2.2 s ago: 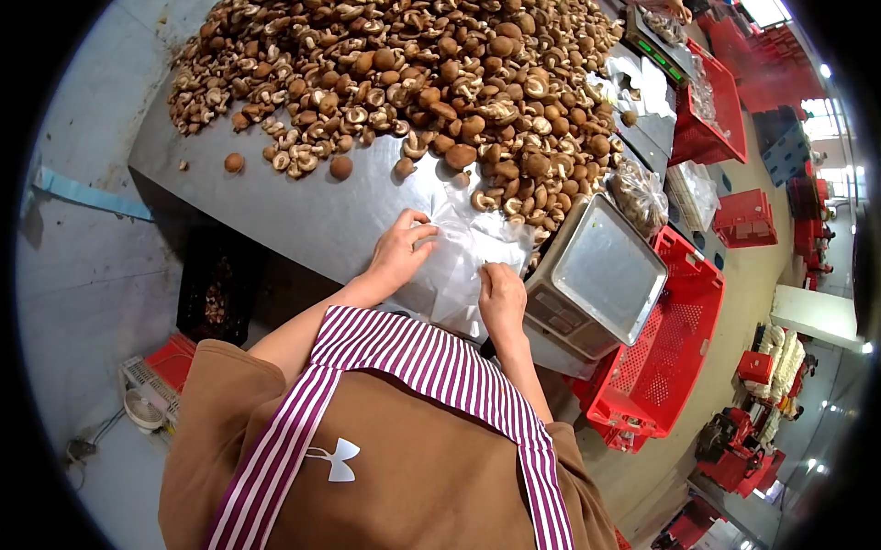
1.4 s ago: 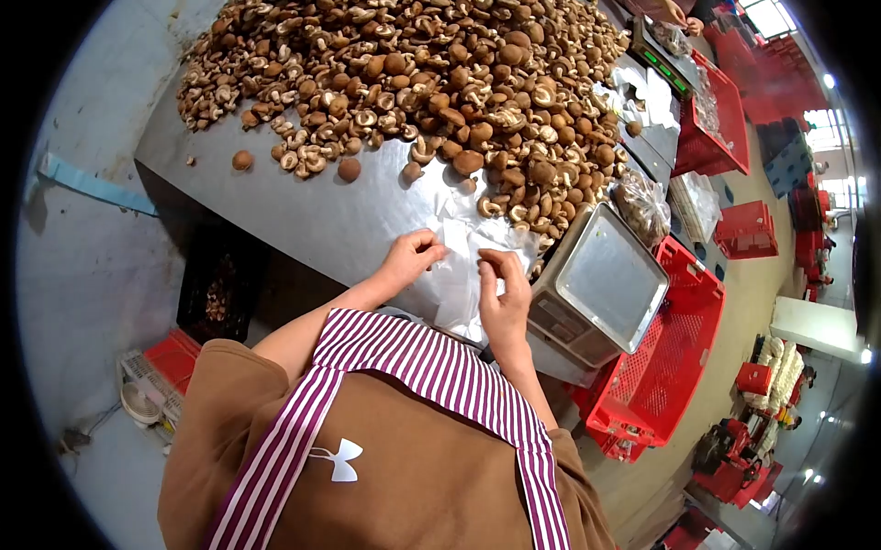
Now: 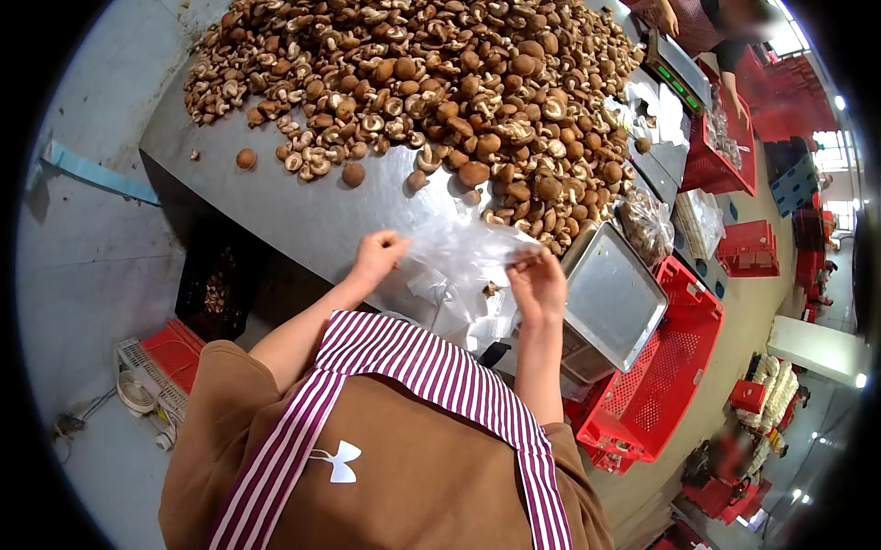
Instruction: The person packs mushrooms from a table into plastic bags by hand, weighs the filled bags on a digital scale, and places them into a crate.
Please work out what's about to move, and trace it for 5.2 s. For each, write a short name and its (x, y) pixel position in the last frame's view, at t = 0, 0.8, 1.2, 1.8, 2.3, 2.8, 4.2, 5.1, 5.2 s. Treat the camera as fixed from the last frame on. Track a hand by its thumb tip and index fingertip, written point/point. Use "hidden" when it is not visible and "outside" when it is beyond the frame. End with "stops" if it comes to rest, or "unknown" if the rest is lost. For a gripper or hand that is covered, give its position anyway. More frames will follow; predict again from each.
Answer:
clear plastic bag: (461, 261) (464, 252) (436, 254) (406, 221) (407, 234) (414, 228) (457, 152) (442, 153) (445, 149)
left hand: (409, 240)/(398, 254) (418, 260)/(424, 246) (366, 209)/(371, 213) (344, 216)/(358, 209) (349, 223)/(364, 219) (354, 214)/(366, 210) (418, 105)/(418, 112) (433, 111)/(438, 109) (433, 126)/(441, 115)
right hand: (541, 248)/(538, 251) (516, 245)/(519, 235) (516, 246)/(506, 240) (461, 190)/(449, 188) (455, 213)/(445, 209) (471, 207)/(461, 203) (517, 134)/(500, 137) (454, 100)/(451, 111) (456, 107)/(451, 110)

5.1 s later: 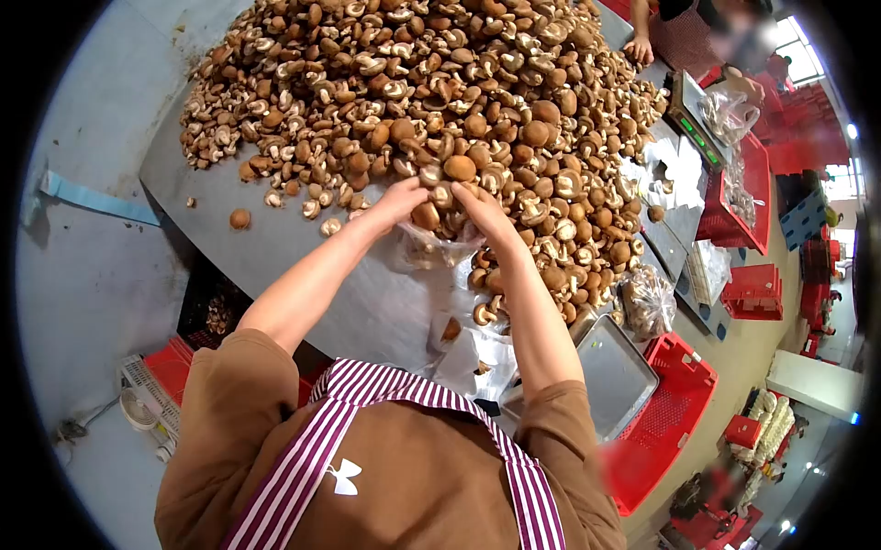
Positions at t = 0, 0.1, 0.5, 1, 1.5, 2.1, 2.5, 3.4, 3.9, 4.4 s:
clear plastic bag: (438, 241) (440, 242) (436, 308) (434, 331) (434, 332) (418, 331) (500, 364) (627, 445) (625, 444) (620, 429)
bunch of brown mushrooms: (440, 213) (443, 227) (446, 294) (439, 303) (440, 305) (424, 304) (488, 330) (605, 405) (597, 397) (597, 397)
left hand: (431, 192)/(437, 186) (430, 213)/(439, 195) (407, 297)/(421, 288) (371, 318)/(387, 310) (392, 330)/(405, 311) (361, 321)/(371, 294) (446, 383)/(475, 354) (599, 425)/(613, 396) (649, 476)/(654, 467) (596, 408)/(612, 398)
right hand: (454, 186)/(451, 191) (453, 202)/(450, 196) (465, 327)/(472, 288) (506, 338)/(507, 321) (478, 323)/(501, 303) (495, 318)/(495, 306) (583, 351)/(575, 353) (662, 450)/(673, 439) (624, 432)/(658, 422) (634, 450)/(654, 435)

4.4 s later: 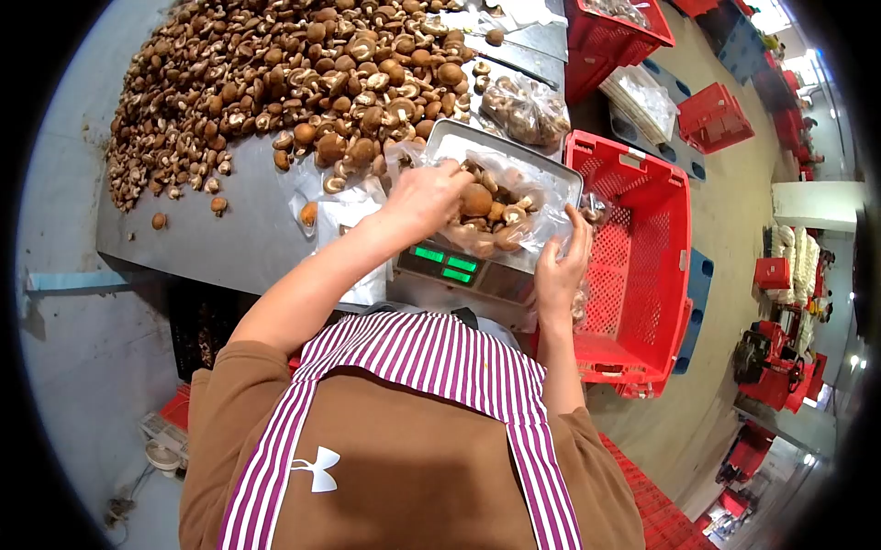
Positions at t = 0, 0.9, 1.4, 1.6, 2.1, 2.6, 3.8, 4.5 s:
clear plastic bag: (493, 206) (517, 195) (492, 180) (492, 180) (478, 192) (465, 194) (467, 200) (472, 205)
left hand: (453, 199)/(465, 178) (436, 203)/(474, 189) (447, 434)/(422, 412) (463, 263)/(445, 154) (408, 166)/(409, 131) (406, 168)/(407, 137) (412, 192)/(410, 161) (418, 202)/(412, 173)
right hand: (559, 243)/(572, 209) (560, 210)/(581, 179) (492, 215)/(491, 190) (498, 209)/(499, 190) (467, 178)/(475, 162) (474, 182)/(481, 158) (475, 189)/(481, 175) (439, 44)/(455, 11)

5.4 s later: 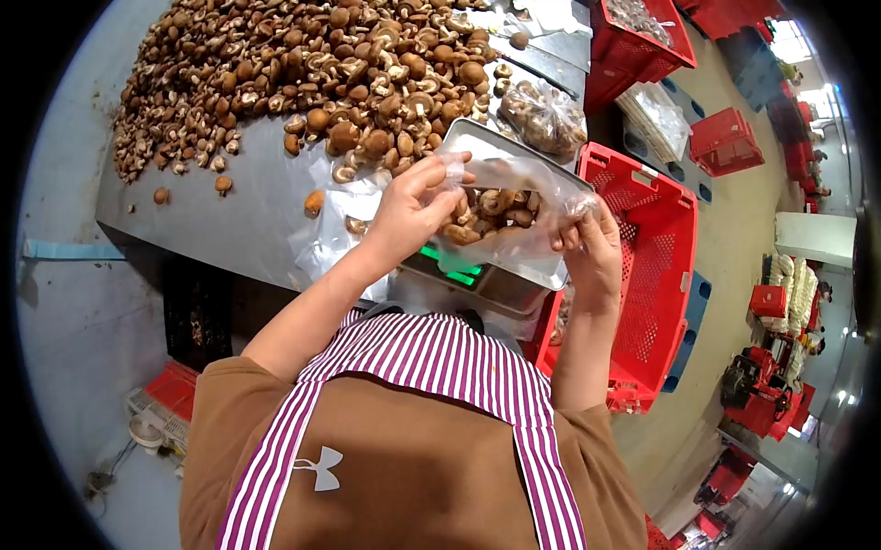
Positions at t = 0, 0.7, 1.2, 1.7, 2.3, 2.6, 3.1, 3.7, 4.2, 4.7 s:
clear plastic bag: (507, 210) (525, 213) (498, 211) (475, 205) (477, 206) (494, 207) (536, 199) (499, 214) (483, 195) (506, 207)
bunch of brown mushrooms: (493, 213) (518, 216) (487, 207) (467, 206) (474, 206) (482, 206) (535, 199) (493, 222) (479, 199) (499, 214)
left hand: (456, 192)/(471, 181) (501, 194)/(531, 164) (439, 207)/(452, 169) (424, 207)/(431, 168) (429, 205)/(426, 164) (441, 195)/(423, 160) (501, 177)/(505, 179) (476, 186)/(480, 176) (445, 130)/(445, 143) (491, 179)/(495, 184)
right hand: (586, 204)/(573, 201) (596, 210)/(583, 196) (553, 224)/(554, 199) (492, 227)/(489, 212) (527, 220)/(530, 194) (579, 231)/(603, 216) (594, 203)/(579, 195) (517, 212)/(517, 202) (483, 244)/(484, 238) (510, 192)/(498, 200)

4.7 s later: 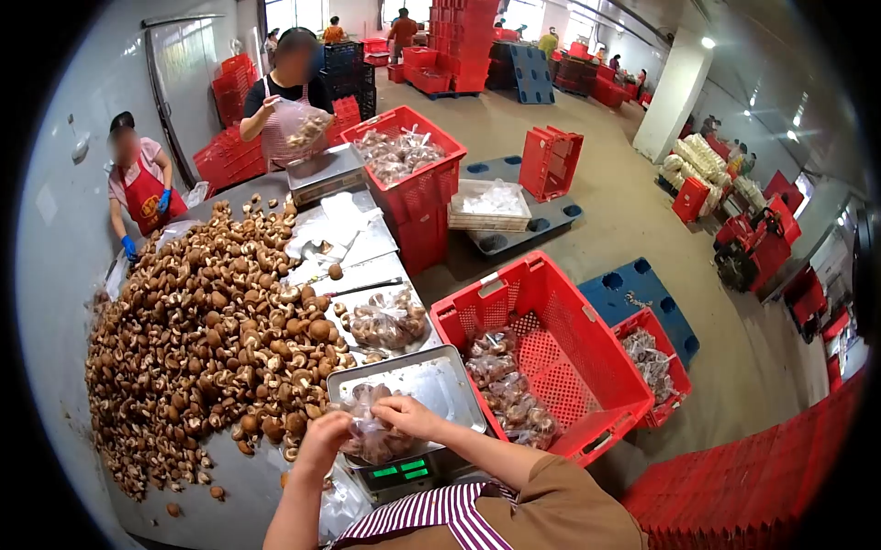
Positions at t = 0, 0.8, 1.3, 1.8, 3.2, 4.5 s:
clear plastic bag: (374, 426) (375, 413) (441, 410) (571, 401) stops
bunch of brown mushrooms: (374, 433) (374, 417) (438, 413) (568, 404) (577, 403) (577, 403)
left hand: (348, 421)/(356, 419) (380, 423)/(382, 400) (437, 456)/(441, 430) (356, 434)/(361, 424) (343, 441)/(346, 436) (326, 496)/(310, 492)
right hand: (374, 413)/(375, 420) (388, 431)/(397, 399) (476, 397)/(464, 391) (573, 386)/(567, 382) (508, 353)/(523, 344) (398, 401)/(399, 405)

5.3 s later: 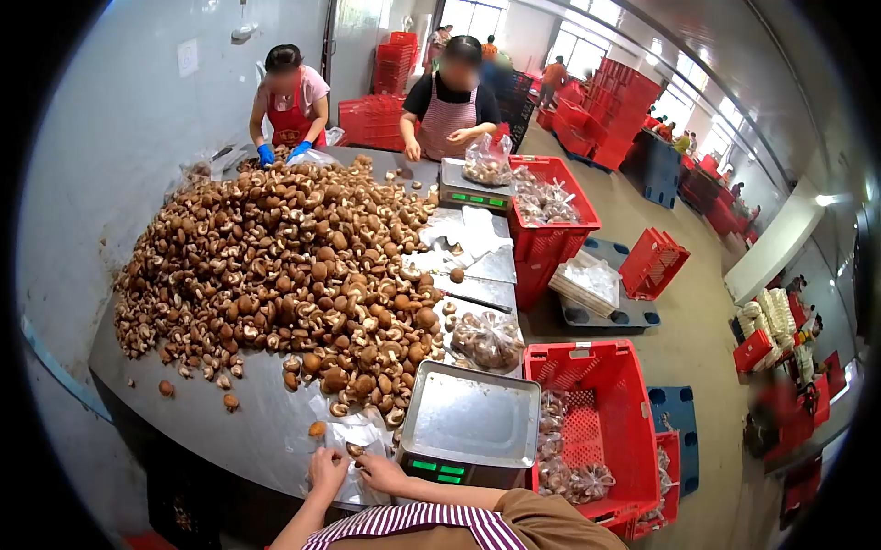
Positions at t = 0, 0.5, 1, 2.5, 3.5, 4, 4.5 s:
clear plastic bag: (354, 454) (357, 456) (354, 450) (319, 420) (300, 434) (306, 433) (308, 434)
left hand: (348, 460)/(339, 458) (341, 463)/(335, 460) (348, 462)/(343, 461) (293, 452)/(290, 449) (294, 420)/(294, 421) (292, 415)/(294, 416) (306, 411)/(305, 421)
right hand: (360, 472)/(361, 466) (360, 465)/(360, 460) (349, 462)/(352, 462) (343, 409)/(342, 412) (304, 427)/(308, 422) (309, 430)/(314, 425) (306, 422)/(310, 419)

